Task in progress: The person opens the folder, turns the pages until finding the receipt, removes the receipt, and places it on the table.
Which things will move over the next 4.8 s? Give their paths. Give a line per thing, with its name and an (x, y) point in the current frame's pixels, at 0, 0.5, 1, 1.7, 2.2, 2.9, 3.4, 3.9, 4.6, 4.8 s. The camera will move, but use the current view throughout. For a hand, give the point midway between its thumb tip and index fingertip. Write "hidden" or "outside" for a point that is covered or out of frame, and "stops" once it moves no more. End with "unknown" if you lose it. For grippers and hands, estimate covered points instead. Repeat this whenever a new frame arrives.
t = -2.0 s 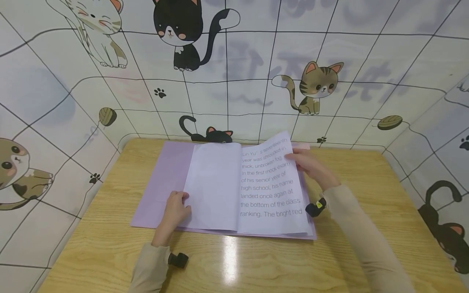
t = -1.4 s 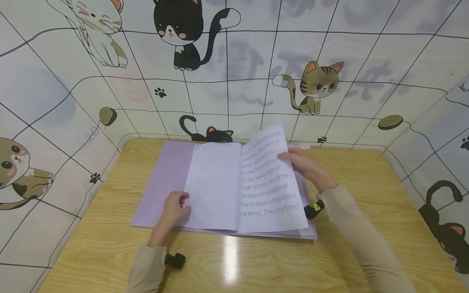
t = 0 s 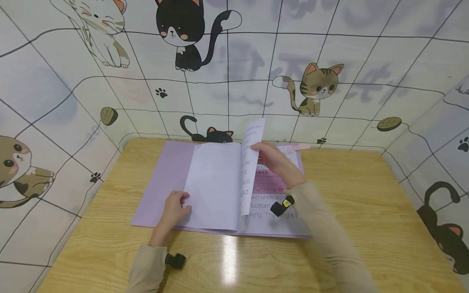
white printed page: (248, 177) (239, 177) (233, 179) (225, 183) (223, 183) (219, 184) (216, 182) (214, 183) stops
left hand: (191, 203) (195, 203) (200, 198) (210, 186) (208, 189) (197, 189) (191, 191) (188, 195) (186, 200) (186, 201)
right hand: (251, 145) (243, 145) (235, 146) (226, 149) (221, 152) (220, 153) (225, 154) (234, 156) (252, 156) (257, 157)

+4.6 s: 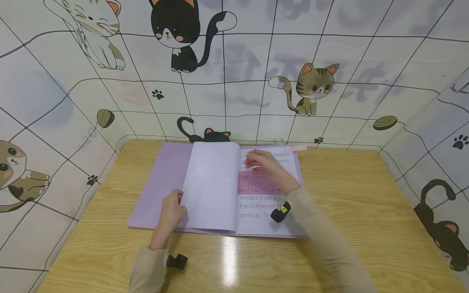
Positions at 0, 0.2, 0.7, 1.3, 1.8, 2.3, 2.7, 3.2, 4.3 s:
right hand: (249, 157) (254, 158) (271, 158) (286, 160) (288, 168) (285, 173) (282, 175) (286, 177) (285, 183)

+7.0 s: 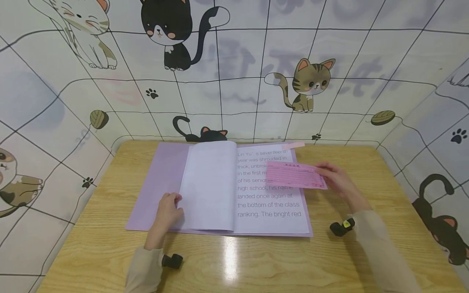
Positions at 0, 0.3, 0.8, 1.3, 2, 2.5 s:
pink paper receipt: (295, 175) (305, 176) (324, 183) (339, 192) (337, 200) (338, 200)
right hand: (318, 169) (328, 172) (347, 179) (361, 184) (360, 190) (359, 192)

